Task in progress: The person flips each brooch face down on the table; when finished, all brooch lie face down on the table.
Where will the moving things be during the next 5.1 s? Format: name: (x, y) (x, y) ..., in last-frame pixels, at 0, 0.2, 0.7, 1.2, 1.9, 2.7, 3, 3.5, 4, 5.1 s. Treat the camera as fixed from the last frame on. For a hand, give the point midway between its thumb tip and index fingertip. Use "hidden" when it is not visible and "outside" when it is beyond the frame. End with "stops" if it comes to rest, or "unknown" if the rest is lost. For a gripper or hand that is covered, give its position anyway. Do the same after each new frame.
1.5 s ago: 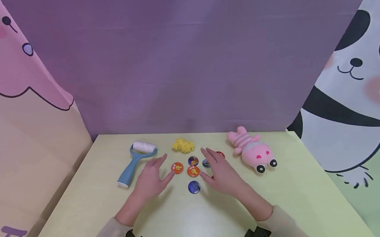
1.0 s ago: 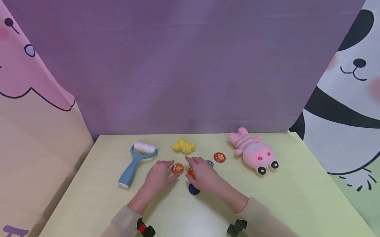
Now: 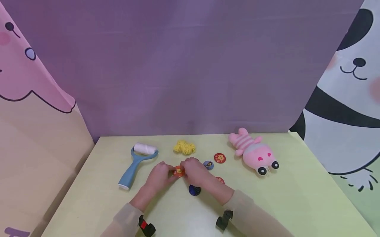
orange round brooch: (179, 171) (179, 170) (174, 160) (174, 159) (176, 158) (175, 163) (176, 166) (176, 171) (175, 172) hidden
left hand: (186, 172) (184, 171) (180, 160) (179, 159) (178, 156) (182, 162) (182, 165) (183, 170) (183, 172) (199, 171)
right hand: (190, 171) (189, 170) (186, 161) (187, 159) (186, 155) (185, 159) (185, 165) (184, 171) (183, 172) (207, 166)

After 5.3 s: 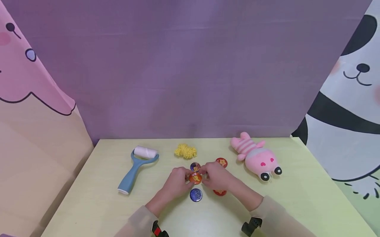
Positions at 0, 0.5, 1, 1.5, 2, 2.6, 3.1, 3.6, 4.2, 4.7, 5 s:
orange round brooch: (196, 178) (196, 180) (196, 174) (198, 169) (199, 168) (199, 169) (199, 172) (198, 187) (198, 186) (197, 182) (197, 181)
left hand: (202, 177) (202, 178) (201, 175) (203, 169) (203, 163) (204, 167) (204, 170) (204, 171) (203, 182) (198, 186) (196, 197)
right hand: (208, 174) (207, 178) (206, 173) (208, 166) (209, 164) (209, 164) (208, 171) (207, 175) (206, 184) (209, 187) (207, 195)

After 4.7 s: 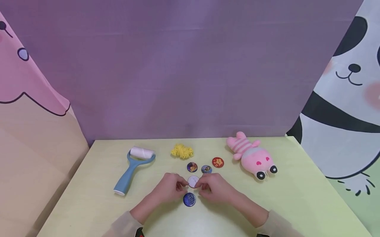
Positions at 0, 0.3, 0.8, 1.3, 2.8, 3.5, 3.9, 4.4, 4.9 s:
dark blue round brooch: (189, 199) (189, 199) (189, 201) (190, 198) (194, 188) (191, 192) (190, 195) stops
left hand: (195, 186) (193, 197) (195, 197) (194, 195) (199, 186) (197, 189) (197, 194) stops
right hand: (205, 187) (204, 194) (201, 198) (203, 196) (203, 186) (201, 190) (199, 193) stops

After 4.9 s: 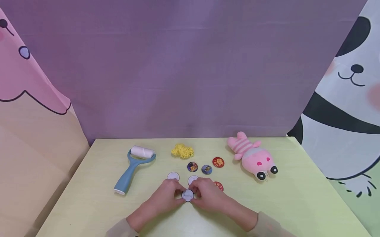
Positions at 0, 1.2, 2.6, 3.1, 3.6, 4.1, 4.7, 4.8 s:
purple cartoon round brooch: (192, 167) (192, 168) (193, 154) (192, 156) (190, 162) (189, 166) stops
left hand: (195, 193) (197, 166) (197, 150) (197, 156) (197, 161) (195, 166) (193, 165) (192, 165)
right hand: (197, 192) (201, 168) (202, 151) (200, 155) (199, 161) (197, 165) (198, 164) (200, 163)

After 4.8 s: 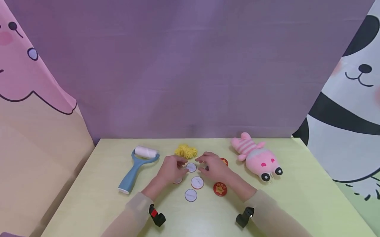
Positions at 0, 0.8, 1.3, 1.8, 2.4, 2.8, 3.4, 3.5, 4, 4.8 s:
light blue cartoon round brooch: (209, 171) (209, 171) (209, 171) (210, 170) (211, 171) (211, 168) (212, 160) stops
left hand: (196, 165) (202, 178) (212, 167) (216, 170) (216, 168) (217, 166) (216, 158) (216, 158) stops
right hand: (204, 164) (208, 178) (220, 167) (221, 169) (221, 171) (221, 168) (221, 161) (221, 160) (221, 157) (219, 155)

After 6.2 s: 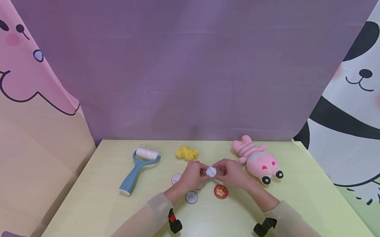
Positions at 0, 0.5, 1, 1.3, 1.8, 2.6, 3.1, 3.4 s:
left hand: (217, 172) (216, 173) (216, 174) (224, 163) (226, 163) (226, 164) (226, 171) (227, 171)
right hand: (220, 171) (219, 173) (221, 171) (230, 158) (232, 165) (229, 165) (228, 170) (229, 171)

